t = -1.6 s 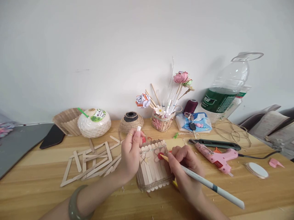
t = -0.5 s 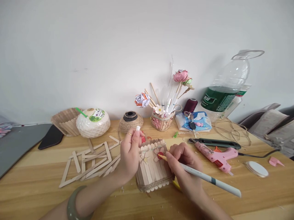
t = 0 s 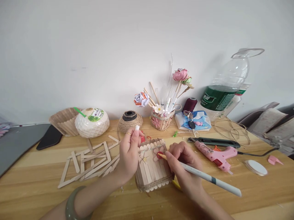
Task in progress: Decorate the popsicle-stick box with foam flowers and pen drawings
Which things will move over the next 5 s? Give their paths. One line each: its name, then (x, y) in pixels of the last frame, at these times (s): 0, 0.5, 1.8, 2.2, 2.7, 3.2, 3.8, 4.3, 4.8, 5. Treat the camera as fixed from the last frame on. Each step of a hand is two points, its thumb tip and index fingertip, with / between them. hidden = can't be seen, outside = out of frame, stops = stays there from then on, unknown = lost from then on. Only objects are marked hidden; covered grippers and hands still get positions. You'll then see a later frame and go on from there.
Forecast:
white marker pen with orange tip: (200, 174) (201, 174) (201, 177) (202, 177) (209, 178) (209, 178) (208, 178) (207, 179) (209, 179) (207, 179)
right hand: (167, 150)/(176, 163) (167, 151)/(176, 164) (168, 149)/(176, 163) (169, 149)/(177, 163) (172, 150)/(181, 164) (172, 150)/(181, 164) (171, 152)/(181, 166) stops

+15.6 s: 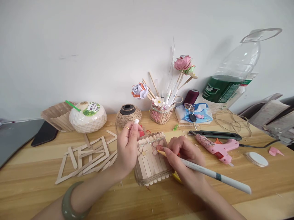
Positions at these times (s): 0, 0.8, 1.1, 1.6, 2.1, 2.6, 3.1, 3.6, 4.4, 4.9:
white marker pen with orange tip: (204, 171) (213, 171) (215, 169) (205, 174) (203, 176) (202, 175) (207, 176) (209, 177) (213, 179) (214, 178)
right hand: (165, 146)/(176, 159) (173, 141)/(182, 154) (175, 140)/(180, 153) (166, 145)/(175, 155) (164, 146)/(174, 157) (164, 146)/(174, 157) (167, 144)/(177, 157) (168, 144)/(177, 156) (169, 146)/(180, 158) (170, 145)/(180, 158)

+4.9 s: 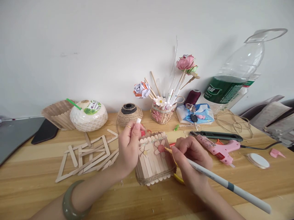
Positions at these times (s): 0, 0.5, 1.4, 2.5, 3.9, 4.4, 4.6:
right hand: (172, 145)/(183, 158) (173, 145)/(183, 159) (169, 148)/(181, 162) (167, 149)/(177, 162) (170, 146)/(181, 160) (170, 145)/(179, 158) (170, 144)/(179, 158)

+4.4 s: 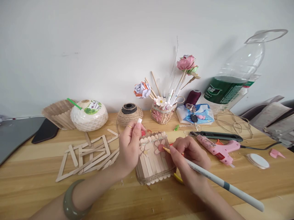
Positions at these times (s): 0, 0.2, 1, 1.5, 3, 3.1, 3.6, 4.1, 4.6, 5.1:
white marker pen with orange tip: (213, 178) (213, 178) (210, 176) (208, 175) (211, 151) (215, 135) (192, 102) (190, 113) (178, 110) (178, 110)
popsicle-stick box with flower decorations: (155, 159) (155, 159) (155, 159) (155, 159) (153, 150) stops
small white pen cap: (140, 121) (140, 121) (139, 121) (140, 121) (141, 126) (139, 122) (148, 135) (147, 133) stops
left hand: (139, 122)/(144, 133) (139, 122)/(143, 133) (139, 122)/(144, 133) (139, 122)/(143, 133) (140, 128)/(145, 134) (139, 125)/(144, 131) (148, 139)/(152, 141) (146, 135)/(150, 141) (145, 133)/(154, 130) (145, 133)/(154, 130)
right hand: (170, 145)/(180, 158) (170, 144)/(180, 158) (170, 144)/(179, 157) (167, 144)/(176, 157) (178, 127)/(182, 129) (176, 120)/(177, 120) (170, 100)/(167, 119) (165, 112)/(163, 131) (155, 111)/(158, 129) (155, 111)/(158, 128)

